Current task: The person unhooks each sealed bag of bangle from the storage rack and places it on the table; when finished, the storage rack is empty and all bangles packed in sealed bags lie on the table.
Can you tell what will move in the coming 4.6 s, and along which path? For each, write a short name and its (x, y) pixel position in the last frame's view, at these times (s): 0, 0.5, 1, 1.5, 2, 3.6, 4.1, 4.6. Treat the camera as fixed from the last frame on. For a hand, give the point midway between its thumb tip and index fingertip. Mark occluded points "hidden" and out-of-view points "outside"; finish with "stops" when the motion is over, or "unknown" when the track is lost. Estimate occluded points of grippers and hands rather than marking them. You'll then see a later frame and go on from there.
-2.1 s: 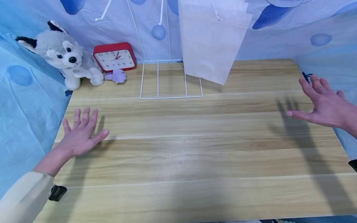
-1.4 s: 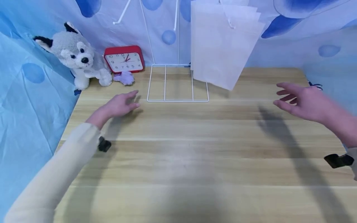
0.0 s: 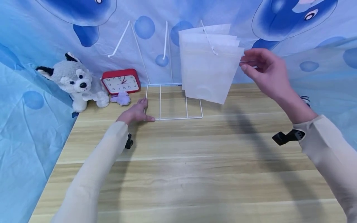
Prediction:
sealed bag with white bangle: (210, 72) (210, 74) (210, 72) (211, 78) (218, 85) hidden hidden (281, 103)
right hand: (241, 59) (231, 50) (224, 46) (227, 47) (240, 52) unknown

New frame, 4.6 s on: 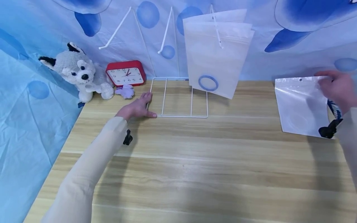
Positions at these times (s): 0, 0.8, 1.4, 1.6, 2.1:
sealed bag with white bangle: (303, 105) (293, 108) (292, 112) stops
right hand: (321, 79) (302, 85) (274, 56) (259, 49) (241, 34)

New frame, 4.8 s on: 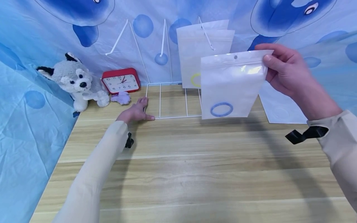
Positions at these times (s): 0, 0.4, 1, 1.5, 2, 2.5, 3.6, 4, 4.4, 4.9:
sealed bag with blue bangle: hidden (246, 88) (260, 93) (251, 92) (245, 94) (241, 95) (238, 98) (242, 102) stops
right hand: (258, 50) (275, 63) (283, 69) (270, 65) (261, 68) (254, 70) (254, 75) (255, 75) (249, 65) (232, 39)

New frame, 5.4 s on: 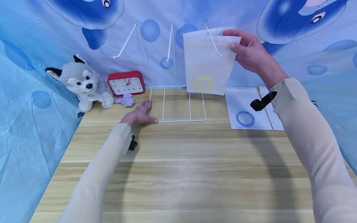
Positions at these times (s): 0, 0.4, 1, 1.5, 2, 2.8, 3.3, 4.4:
sealed bag with yellow bangle: (210, 65) (210, 66) (214, 76) (218, 84) (221, 85) (226, 110) (228, 133) (216, 145)
right hand: (223, 36) (222, 37) (228, 45) (234, 51) (240, 52) (246, 84) (250, 109) (225, 114)

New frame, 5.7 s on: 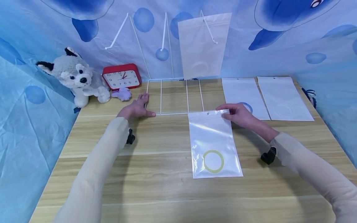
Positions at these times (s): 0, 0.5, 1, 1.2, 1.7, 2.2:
right hand: (217, 113) (217, 115) (216, 114) (216, 113) (227, 81) (235, 25)

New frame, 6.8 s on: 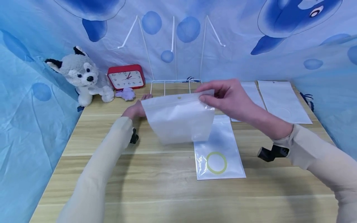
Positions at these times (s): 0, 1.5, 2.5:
sealed bag with white bangle: (180, 118) (170, 147) (172, 150)
right hand: (196, 95) (178, 117) (178, 119)

